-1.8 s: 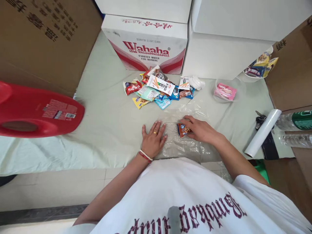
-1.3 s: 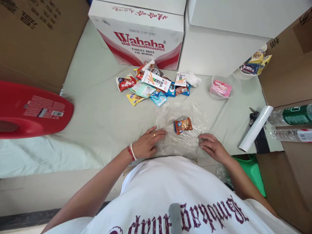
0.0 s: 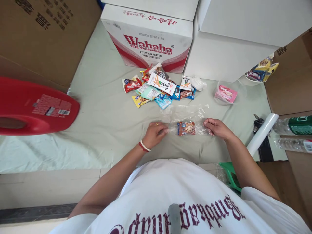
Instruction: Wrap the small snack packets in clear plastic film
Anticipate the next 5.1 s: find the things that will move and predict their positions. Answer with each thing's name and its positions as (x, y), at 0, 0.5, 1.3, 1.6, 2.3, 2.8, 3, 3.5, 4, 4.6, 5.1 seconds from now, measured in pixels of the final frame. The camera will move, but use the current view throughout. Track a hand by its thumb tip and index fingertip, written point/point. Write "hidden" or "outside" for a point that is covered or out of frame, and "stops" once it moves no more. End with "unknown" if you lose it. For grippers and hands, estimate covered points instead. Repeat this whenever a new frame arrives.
brown and blue snack packets: (186, 128) (186, 128) (186, 128) (186, 128) (182, 126) (185, 127) (184, 126) (182, 125) (180, 127) (190, 125) (246, 92)
clear plastic film sheet: (186, 124) (185, 120) (181, 120) (182, 123) (181, 127) (189, 127) (188, 127) (186, 125) (181, 128) (190, 125) (246, 92)
left hand: (170, 132)/(168, 129) (164, 129)/(166, 126) (182, 136)/(189, 129) (183, 134)/(188, 130) (161, 116)/(158, 112) (183, 126)/(186, 127) (187, 133)/(191, 130) (187, 137)/(191, 132) (181, 128)/(177, 127) (190, 134)/(191, 130) (173, 136)/(173, 130)
right hand: (203, 123)/(205, 127) (201, 111)/(199, 111) (187, 112)/(186, 104) (188, 112)/(188, 112) (184, 134)/(176, 130) (186, 135)/(178, 136) (194, 132)/(188, 128) (193, 128)/(191, 127) (187, 125)/(184, 125) (192, 130)/(192, 122) (241, 97)/(249, 92)

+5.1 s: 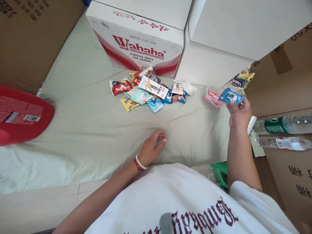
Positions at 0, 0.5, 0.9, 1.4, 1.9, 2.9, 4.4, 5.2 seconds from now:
brown and blue snack packets: (232, 98) (224, 93) (219, 89) stops
clear plastic film sheet: (232, 98) (224, 93) (219, 89) stops
clear plastic film sheet: hidden hidden (188, 88) (180, 117) (169, 141) (168, 140) (170, 135) (169, 138)
left hand: (166, 140)/(165, 134) (126, 161)/(127, 155) (126, 162)/(127, 155) (142, 149)/(143, 151) (170, 141)/(167, 143) (165, 146)/(167, 148) (135, 134)/(134, 133) (137, 147)/(136, 146)

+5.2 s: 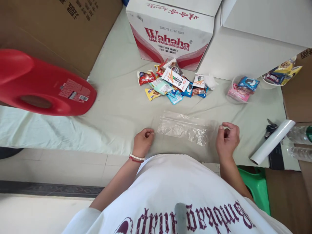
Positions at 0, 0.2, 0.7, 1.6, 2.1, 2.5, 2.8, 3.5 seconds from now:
clear plastic film sheet: (185, 129) (186, 128) (185, 127) (184, 131) (176, 126) (181, 126) (181, 121) (184, 128)
left hand: (155, 133)/(154, 132) (158, 131)/(157, 132) (161, 131)/(159, 132) (166, 129)/(165, 134) (160, 135)/(158, 137) (146, 114)/(144, 118) (157, 110)/(154, 112) (153, 132)/(146, 126)
right hand: (218, 128)/(219, 125) (183, 135)/(179, 134) (166, 137)/(166, 129) (172, 135)/(169, 135) (197, 125)/(196, 126) (213, 114)/(214, 116) (204, 107)/(207, 112) (214, 109)/(217, 106)

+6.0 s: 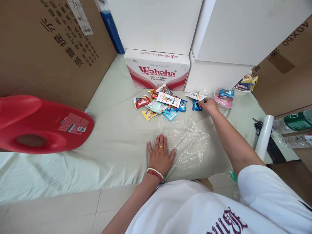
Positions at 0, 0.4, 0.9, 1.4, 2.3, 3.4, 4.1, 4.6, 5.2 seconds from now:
clear plastic film sheet: hidden (183, 145) (179, 150) (174, 153) (173, 148) (168, 136) (171, 135) (167, 142) (167, 146)
orange-brown and blue snack packets: (197, 105) (197, 108) (179, 143) (173, 142) (172, 144) (172, 144) (175, 142) (171, 144) (168, 145)
small white snack packet: (196, 96) (187, 98) stops
right hand: (197, 101)/(202, 102) (198, 113)/(201, 106) (186, 147)/(178, 134) (179, 144)/(171, 135) (195, 166)/(190, 164) (186, 135)/(189, 139) (173, 124)/(174, 120) (176, 146)/(166, 145) (178, 148)/(167, 151)

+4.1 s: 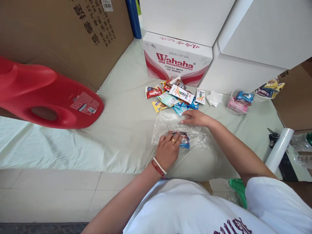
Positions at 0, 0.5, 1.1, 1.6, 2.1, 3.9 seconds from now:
clear plastic film sheet: (179, 131) (174, 138) (173, 144) (184, 142) (179, 138) (242, 100)
orange-brown and blue snack packets: (182, 140) (178, 141) (175, 142) (180, 140) (176, 139) (242, 100)
left hand: (178, 143)/(184, 137) (169, 145)/(177, 143) (164, 145)/(160, 148) (180, 145)/(182, 136) (179, 145)/(182, 140) (157, 152)/(157, 148)
right hand: (183, 120)/(184, 117) (183, 144)/(172, 141) (184, 145)/(172, 147) (191, 142)/(184, 139) (182, 133)/(182, 132) (249, 100)/(250, 102)

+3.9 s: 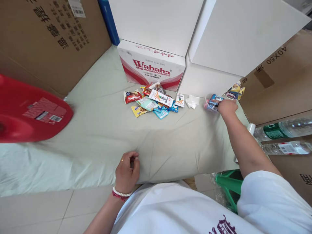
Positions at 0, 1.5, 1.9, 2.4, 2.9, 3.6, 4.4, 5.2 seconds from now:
clear plastic film sheet: hidden (185, 135) (171, 148) (166, 141) (166, 147) (174, 138) (174, 141) (170, 143)
left hand: (136, 158)/(137, 154) (155, 152)/(156, 153) (170, 150)/(169, 152) (154, 148)/(155, 150) (161, 152)/(162, 153) (147, 150)/(144, 151) (159, 161)/(161, 164) (150, 149)/(143, 145)
right hand: (220, 101)/(221, 103) (184, 140)/(185, 140) (177, 156)/(174, 153) (179, 147)/(180, 147) (170, 147)/(170, 147) (201, 139)/(204, 139) (159, 150)/(159, 152) (164, 153)/(166, 156)

